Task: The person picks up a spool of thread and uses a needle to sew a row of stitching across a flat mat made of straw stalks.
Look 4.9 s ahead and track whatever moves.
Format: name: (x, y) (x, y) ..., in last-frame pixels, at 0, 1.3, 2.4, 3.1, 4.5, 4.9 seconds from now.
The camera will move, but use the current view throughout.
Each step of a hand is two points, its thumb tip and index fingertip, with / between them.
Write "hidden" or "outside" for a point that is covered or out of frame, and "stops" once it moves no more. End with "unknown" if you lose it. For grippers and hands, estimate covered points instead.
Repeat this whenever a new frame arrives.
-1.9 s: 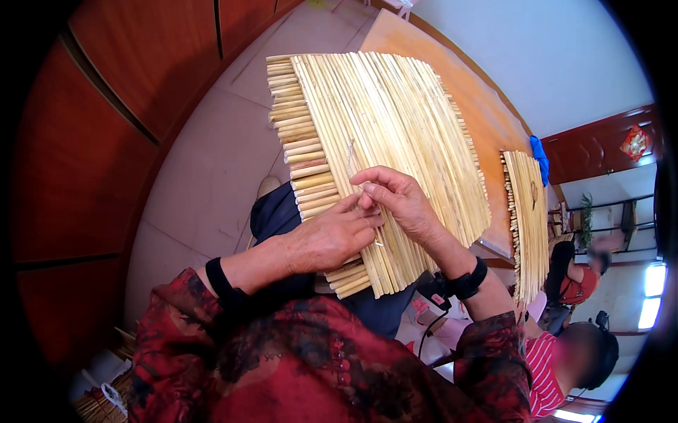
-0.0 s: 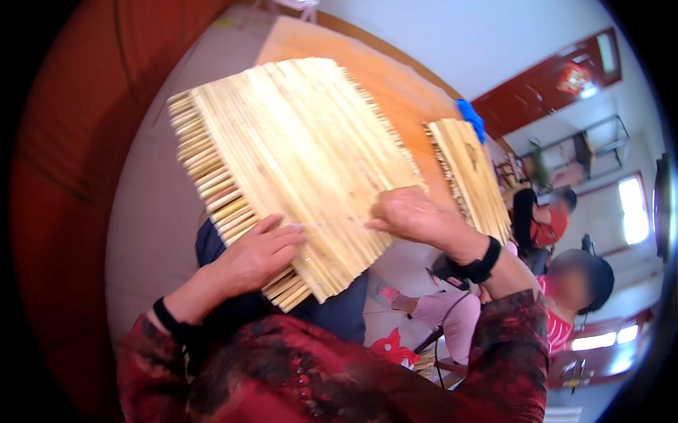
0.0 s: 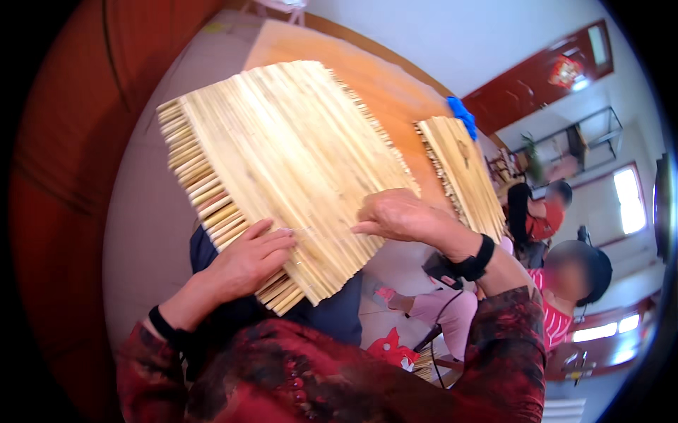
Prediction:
metal sewing needle: hidden hidden (451, 117) (407, 102) (240, 181) (208, 182)
thin white thread: (318, 229) (271, 250) (357, 176) (336, 155) (295, 188) (272, 183)
left hand: (279, 267)/(284, 262) (287, 265)/(296, 255) (271, 222)/(277, 221) (260, 202)/(264, 206) (234, 159)/(246, 161) (203, 163)/(213, 165)
right hand: (362, 233)/(372, 220) (267, 188)/(267, 227) (466, 97)/(458, 109) (407, 84)/(402, 100) (281, 219)/(282, 217) (290, 219)/(289, 217)

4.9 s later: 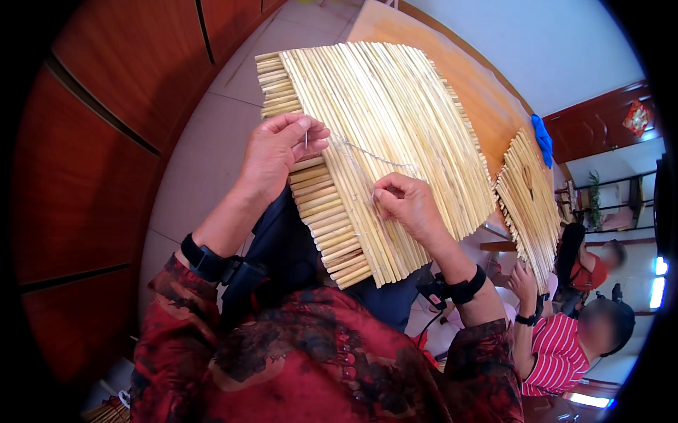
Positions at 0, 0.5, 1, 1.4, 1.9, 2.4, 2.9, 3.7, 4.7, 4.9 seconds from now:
metal sewing needle: (306, 139) hidden hidden hidden hidden (165, 139) (138, 133) hidden (409, 223) (404, 221)
thin white thread: (371, 155) (354, 147) (362, 150) (367, 154) (331, 181) (341, 195) (353, 198) (386, 233) (399, 220) (394, 218)
left hand: (305, 118)/(315, 123) (355, 185)/(359, 187) (377, 185)/(378, 189) (356, 175)/(362, 178) (204, 113)/(215, 115) (155, 142)/(160, 138) (137, 137)/(145, 129) (379, 249)/(381, 243) (379, 228)/(390, 204) (385, 234)/(392, 193)
right hand: (378, 195)/(376, 193) (378, 184)/(377, 184) (383, 178)/(381, 176) (389, 181)/(386, 182) (455, 161)/(444, 154) (512, 181)/(507, 169) (512, 248)/(510, 240) (395, 248)/(395, 240) (433, 221)/(422, 215) (422, 226)/(410, 215)

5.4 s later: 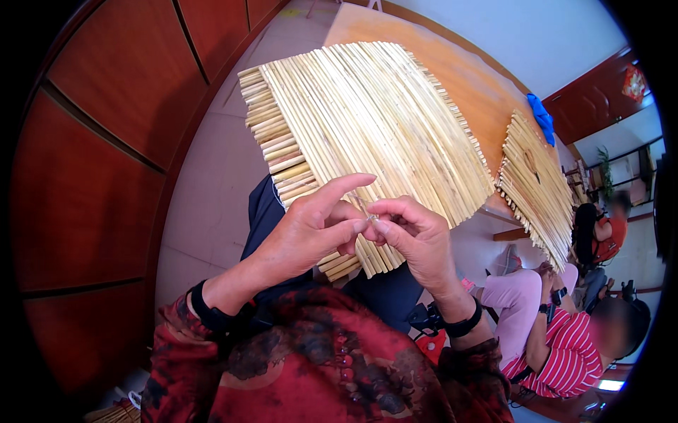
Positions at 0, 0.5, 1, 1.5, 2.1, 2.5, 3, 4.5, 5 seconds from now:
metal sewing needle: (372, 217) (378, 213) (372, 228) (361, 251) hidden hidden hidden (376, 202) (381, 205)
thin white thread: (370, 216) (375, 213) (381, 225) (400, 181) (382, 181) (389, 183) (375, 177) (374, 207) (373, 208)
left hand: (361, 224)/(369, 181) (366, 222)/(364, 219) (367, 227)/(366, 228) (442, 413)/(444, 401) outside/(391, 422) outside (404, 412)/(390, 415) (364, 209)/(373, 205) (365, 210)/(372, 214)
right hand: (380, 224)/(370, 208) (382, 220)/(385, 212) (403, 212)/(400, 205) (395, 319)/(381, 305) (400, 299)/(385, 292) (405, 290)/(392, 284) (415, 278)/(400, 279) (379, 211)/(385, 172) (377, 214)/(362, 190)

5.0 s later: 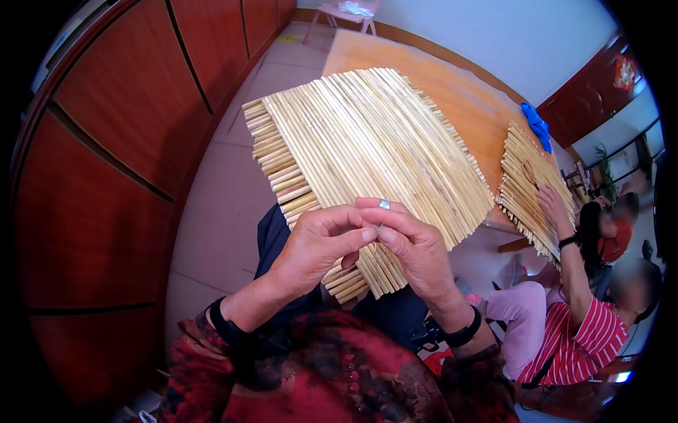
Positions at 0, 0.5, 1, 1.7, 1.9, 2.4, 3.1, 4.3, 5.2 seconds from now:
metal sewing needle: (383, 225) (388, 228) (380, 244) (362, 217) (360, 231) (365, 217) (346, 203) (336, 207) (339, 209)
thin white thread: (376, 228) (384, 230) (380, 238) (363, 215) (356, 218) (362, 218) (343, 214) (333, 213) (337, 215)
left hand: (369, 231)/(376, 235) (376, 224)/(381, 224) (374, 225)/(383, 228) (345, 200)/(351, 200) (341, 198)/(347, 198) (353, 212)/(355, 210) (335, 212)/(331, 212) (326, 207)/(324, 209) (328, 210)/(327, 210)
right hand: (380, 234)/(365, 212) (419, 197)/(408, 202) (386, 226)/(374, 209) (369, 222)/(372, 207) (363, 218)/(362, 206) (372, 225)/(370, 214) (348, 228)/(341, 219) (340, 229)/(334, 220) (342, 231)/(337, 222)

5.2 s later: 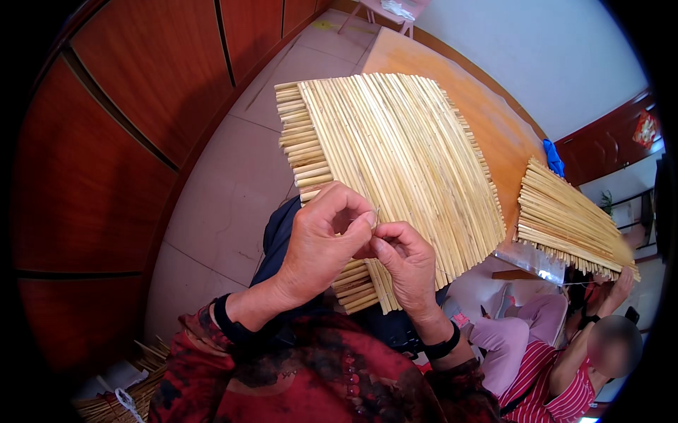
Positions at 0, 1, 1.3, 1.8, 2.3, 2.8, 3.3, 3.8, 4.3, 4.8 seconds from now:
metal sewing needle: (376, 218) (377, 220) (376, 220) (373, 221) (387, 226) (435, 229) (393, 218) (396, 216) (400, 214) (410, 217)
thin white thread: (374, 224) (375, 225) (375, 225) (372, 227) (383, 233) (411, 317) (392, 219) (398, 227) (445, 233) (414, 216)
left hand: (367, 217)/(366, 217) (364, 223)/(365, 222) (364, 223)/(365, 222) (363, 223)/(364, 222) (371, 246)/(369, 240) outside (384, 215)/(391, 213) (392, 216)/(399, 217) (394, 213)/(397, 213) (402, 222)/(405, 220)
right hand: (376, 243)/(371, 232) (375, 244)/(372, 234) (373, 248)/(370, 235) (373, 247)/(368, 235) (387, 241)/(383, 232) (422, 255)/(420, 244) (389, 239)/(381, 231) (398, 225)/(393, 195) (545, 228)/(526, 238) (416, 222)/(403, 195)

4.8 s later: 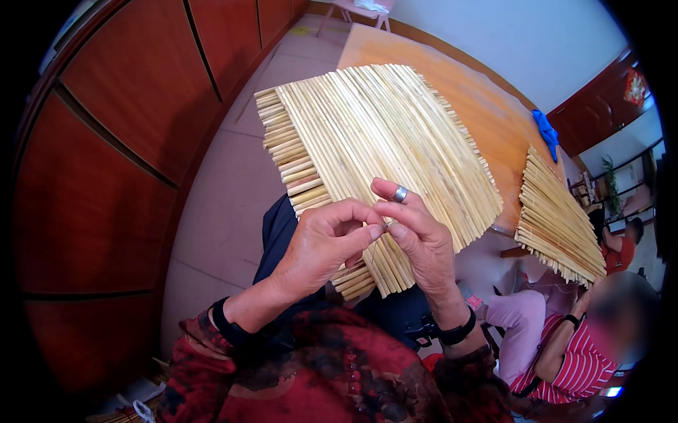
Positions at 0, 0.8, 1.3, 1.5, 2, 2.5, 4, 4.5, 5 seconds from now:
metal sewing needle: (385, 225) (387, 216) (388, 210) (389, 207) (377, 200) (376, 193) (366, 201) stops
thin white thread: (387, 225) (384, 232) (385, 209) (387, 204) (376, 201) (371, 208) (364, 207) stops
left hand: (376, 231)/(380, 228) (376, 221)/(385, 219) (378, 208)/(385, 209) (378, 204)/(383, 204) (367, 203)/(373, 200) (361, 202)/(364, 197) (353, 197)/(354, 196) stops
right hand: (388, 232)/(375, 207) (383, 228)/(377, 210) (384, 199)/(393, 201) (411, 180)/(409, 189) (378, 217)/(371, 210) (378, 214)/(372, 210) (372, 217)/(367, 210) (369, 222)/(367, 213) (368, 222)/(365, 213)

